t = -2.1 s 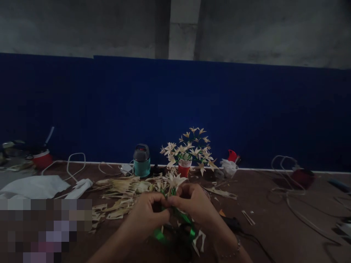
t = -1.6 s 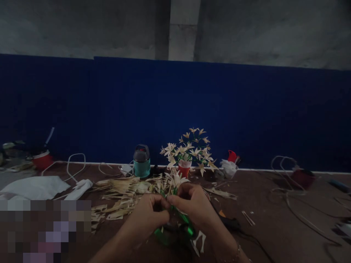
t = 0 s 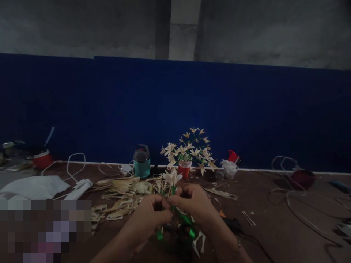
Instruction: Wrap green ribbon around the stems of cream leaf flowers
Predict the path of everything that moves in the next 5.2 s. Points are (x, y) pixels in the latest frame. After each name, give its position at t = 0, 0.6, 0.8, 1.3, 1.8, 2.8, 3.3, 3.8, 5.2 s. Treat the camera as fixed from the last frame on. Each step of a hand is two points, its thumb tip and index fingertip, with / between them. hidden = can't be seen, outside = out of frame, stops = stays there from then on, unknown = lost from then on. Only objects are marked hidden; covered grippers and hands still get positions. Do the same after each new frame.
green satin ribbon: (185, 221) (188, 229) (187, 223) (186, 221) (188, 225) (186, 222) (189, 227) (189, 226) (183, 232)
left hand: (175, 213)/(166, 214) (175, 221)/(167, 220) (172, 217)/(167, 218) (174, 212)/(173, 219) (177, 217)/(167, 218) (175, 213)/(175, 219) (177, 218)/(172, 222) (174, 219)/(170, 219) (178, 215)/(167, 218)
right hand: (168, 199)/(177, 203) (173, 204)/(180, 211) (171, 201)/(179, 207) (171, 200)/(175, 205) (175, 202)/(180, 207) (173, 198)/(175, 203) (177, 204)/(176, 208) (174, 205)/(179, 210) (177, 206)/(180, 215)

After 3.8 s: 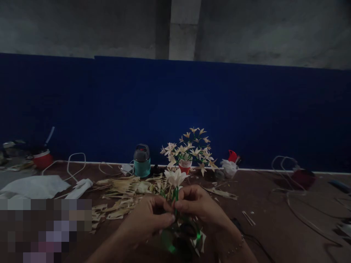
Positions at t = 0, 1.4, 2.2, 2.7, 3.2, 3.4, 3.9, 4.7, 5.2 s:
cream leaf flower with green-wrapped stem: (177, 182) (176, 180) (179, 180) (174, 179) (174, 178) (158, 166) (153, 161) (159, 168) (162, 173)
green satin ribbon: (190, 225) (183, 232) (177, 239) (185, 219) (185, 220) (159, 222) (146, 209) (156, 221) (162, 224)
left hand: (175, 218)/(170, 218) (178, 215)/(167, 217) (174, 215)/(168, 216) (174, 210)/(173, 214) (169, 207)/(167, 217) (162, 189)/(158, 198) (156, 182)/(152, 190) (166, 190)/(156, 200) (166, 199)/(158, 204)
right hand: (175, 205)/(179, 209) (178, 206)/(180, 214) (175, 206)/(182, 211) (173, 200)/(177, 206) (171, 200)/(175, 205) (182, 179)/(182, 188) (162, 194)/(162, 194) (165, 187)/(171, 187) (166, 196)/(170, 193)

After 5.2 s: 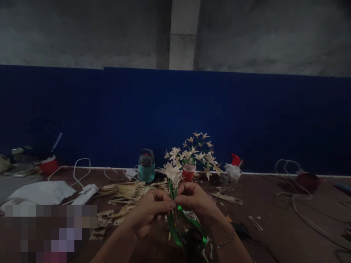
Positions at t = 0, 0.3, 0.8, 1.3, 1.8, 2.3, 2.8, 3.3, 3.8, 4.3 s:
cream leaf flower with green-wrapped stem: (170, 178) (172, 179) (185, 182) (184, 180) (180, 178) (178, 172) (180, 176) (184, 178) (179, 177) (180, 176)
green satin ribbon: (173, 228) (177, 231) (180, 234) (189, 223) stops
cream leaf flower with bare stem: (176, 180) (177, 183) (179, 187) (178, 185) (175, 184) (173, 180) (177, 182) (180, 183) (174, 183) (175, 181)
left hand: (176, 203)/(168, 208) (179, 210)/(170, 214) (181, 217)/(175, 217) (179, 216)/(175, 218) (177, 208)/(173, 211) (179, 201)/(175, 204) (178, 208)/(172, 208) (178, 205)/(173, 208) (173, 201)/(170, 207) (176, 205)/(168, 207)
right hand: (175, 200)/(179, 197) (178, 207)/(178, 202) (183, 211)/(183, 208) (179, 208)/(183, 206) (177, 201)/(182, 199) (177, 195)/(181, 194) (179, 200)/(175, 198) (179, 198)/(180, 200) (173, 195)/(178, 200) (175, 197)/(178, 199)

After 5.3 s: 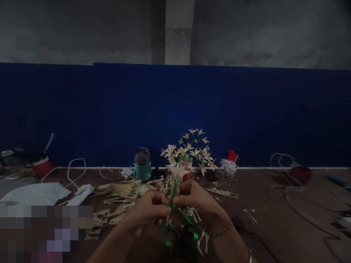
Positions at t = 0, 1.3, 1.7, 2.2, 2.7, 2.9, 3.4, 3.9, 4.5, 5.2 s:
cream leaf flower with green-wrapped stem: (178, 178) (175, 176) (170, 174) (170, 175) (167, 176) (167, 174) (166, 173) (175, 175) (172, 174) (168, 172)
cream leaf flower with bare stem: (174, 181) (171, 180) (172, 179) (174, 180) (168, 181) (165, 182) (163, 180) (171, 182) (168, 179) (167, 178)
left hand: (172, 211)/(165, 209) (170, 206)/(168, 211) (167, 203)/(165, 209) (174, 208)/(163, 210) (170, 201)/(166, 206) (171, 201)/(166, 207) (171, 201)/(163, 207) (173, 208)/(168, 210) (170, 203)/(166, 207) (172, 205)/(166, 205)
right hand: (173, 202)/(174, 203) (171, 197)/(175, 202) (170, 198)/(173, 201) (174, 199)/(175, 204) (165, 196)/(172, 199) (167, 195)/(171, 198) (171, 193)/(173, 198) (175, 198)/(175, 203) (167, 194)/(175, 200) (171, 194)/(170, 198)

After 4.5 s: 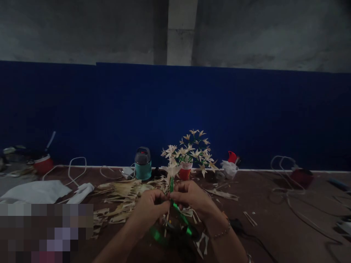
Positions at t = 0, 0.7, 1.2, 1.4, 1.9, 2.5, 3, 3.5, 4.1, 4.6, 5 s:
green satin ribbon: (183, 218) (185, 219) (189, 221) (184, 220) (186, 218) (186, 218) (186, 218) (186, 218) (182, 218) (184, 219) (185, 219)
cream leaf flower with bare stem: (168, 180) (168, 178) (177, 180) (175, 179) (177, 180) (177, 180) (176, 179) (178, 179) (172, 179) (169, 178) (165, 178)
left hand: (170, 203)/(166, 207) (172, 205)/(166, 205) (175, 212)/(170, 213) (173, 207)/(168, 209) (174, 203)/(168, 209) (172, 204)/(168, 208) (172, 204)/(167, 209) (174, 205)/(167, 212) (172, 203)/(169, 208) (172, 205)/(167, 207) (174, 206)/(167, 207)
right hand: (168, 194)/(176, 201) (172, 194)/(170, 198) (174, 199)/(174, 206) (170, 196)/(177, 203) (169, 192)/(179, 201) (168, 196)/(180, 200) (169, 196)/(181, 200) (176, 197)/(177, 200) (169, 194)/(177, 201) (169, 195)/(176, 200) (172, 195)/(176, 201)

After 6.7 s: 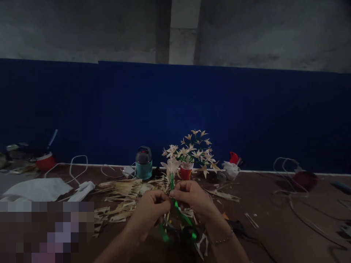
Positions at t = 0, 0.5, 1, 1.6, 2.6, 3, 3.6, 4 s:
cream leaf flower with bare stem: (168, 177) (170, 178) (175, 177) (175, 176) (181, 176) (176, 176) stops
left hand: (172, 204)/(167, 207) (173, 205)/(167, 209) (175, 209)/(167, 209) (174, 201)/(168, 210) (177, 207)/(170, 210) (172, 205)/(168, 210) (173, 202)/(169, 208) (174, 204)/(171, 213)
right hand: (169, 192)/(177, 199) (168, 195)/(177, 200) (174, 198)/(177, 202) (170, 192)/(178, 197) (175, 197)/(180, 201) (171, 197)/(177, 201) (172, 194)/(180, 198) (173, 194)/(180, 199)

